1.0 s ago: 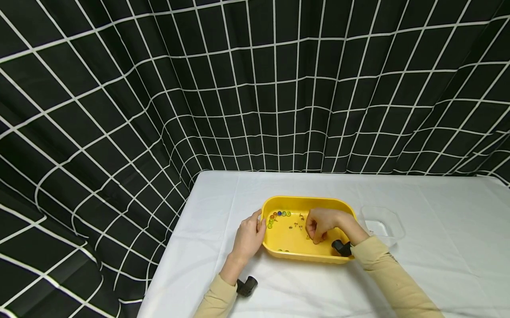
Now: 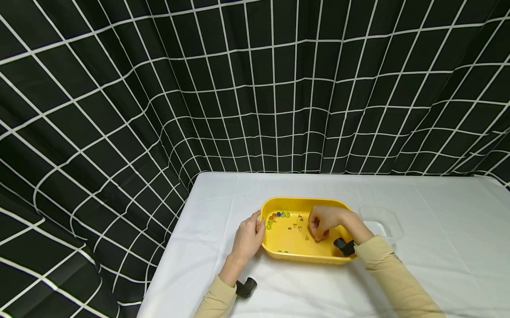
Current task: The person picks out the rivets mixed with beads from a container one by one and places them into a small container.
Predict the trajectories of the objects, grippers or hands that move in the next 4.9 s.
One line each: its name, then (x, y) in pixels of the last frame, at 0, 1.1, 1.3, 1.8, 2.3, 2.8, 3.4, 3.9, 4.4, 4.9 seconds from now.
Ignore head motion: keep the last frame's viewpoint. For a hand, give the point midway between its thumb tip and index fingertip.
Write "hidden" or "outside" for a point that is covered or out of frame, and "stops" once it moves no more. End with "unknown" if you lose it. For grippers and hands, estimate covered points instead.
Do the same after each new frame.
small metal rivet: (317, 240) (322, 230) (323, 229) (328, 227) (333, 226) (338, 225) (345, 222) (355, 222) (362, 222) (366, 223)
right hand: (323, 238) (328, 228) (330, 226) (334, 223) (339, 224) (346, 222) (352, 220) (360, 220) (368, 220) (373, 221)

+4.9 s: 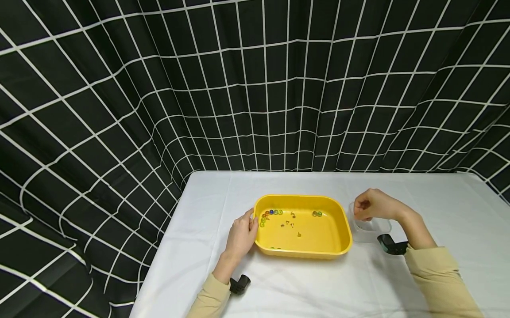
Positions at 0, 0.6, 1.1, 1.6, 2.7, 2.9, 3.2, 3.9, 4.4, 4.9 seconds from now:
right hand: (362, 217) (366, 219) (366, 220) (366, 221) (351, 215) (348, 215) (343, 214) (329, 216) (322, 216) (314, 220)

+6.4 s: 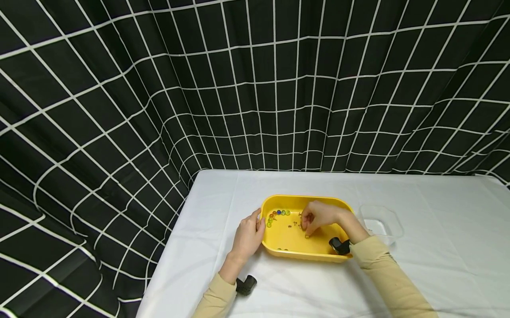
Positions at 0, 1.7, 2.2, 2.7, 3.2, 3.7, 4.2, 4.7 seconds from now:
small metal rivet: (306, 237) hidden hidden (307, 238) (310, 235) (315, 231) (320, 228) (325, 227)
right hand: (311, 232) (312, 238) (313, 239) (314, 237) (315, 233) (321, 228) (327, 226) (331, 225)

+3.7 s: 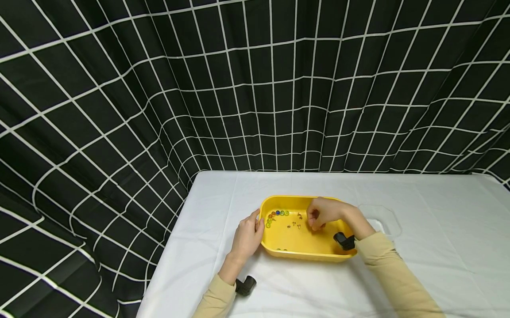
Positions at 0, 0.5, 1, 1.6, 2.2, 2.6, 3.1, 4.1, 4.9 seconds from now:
small metal rivet: (313, 231) (318, 228) (323, 226) (327, 223) (335, 222) (341, 221) (348, 220) (363, 220) (370, 223)
right hand: (320, 228) (325, 226) (329, 224) (334, 222) (341, 219) (348, 219) (354, 218) (370, 219) (378, 222)

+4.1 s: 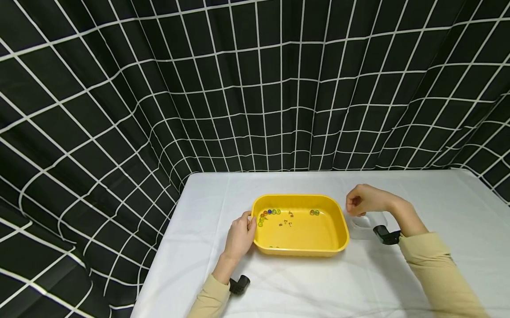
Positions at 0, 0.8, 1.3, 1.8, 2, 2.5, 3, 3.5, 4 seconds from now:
right hand: (357, 214) (364, 216) (364, 216) (361, 215) (359, 214) (347, 211) (335, 210) (325, 211) (316, 214)

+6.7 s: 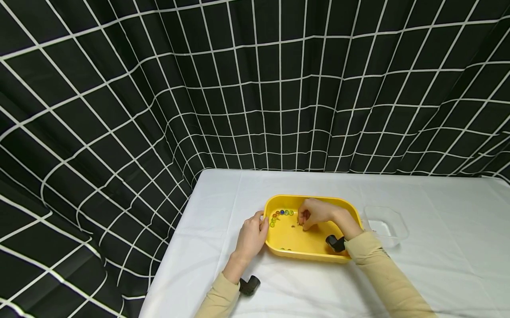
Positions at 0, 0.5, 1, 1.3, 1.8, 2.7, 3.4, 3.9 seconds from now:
small metal rivet: hidden hidden hidden hidden (303, 231) (310, 230) (319, 228) (325, 225)
right hand: (308, 227) (308, 228) (309, 229) (309, 230) (309, 230) (317, 227) (326, 224) (332, 221)

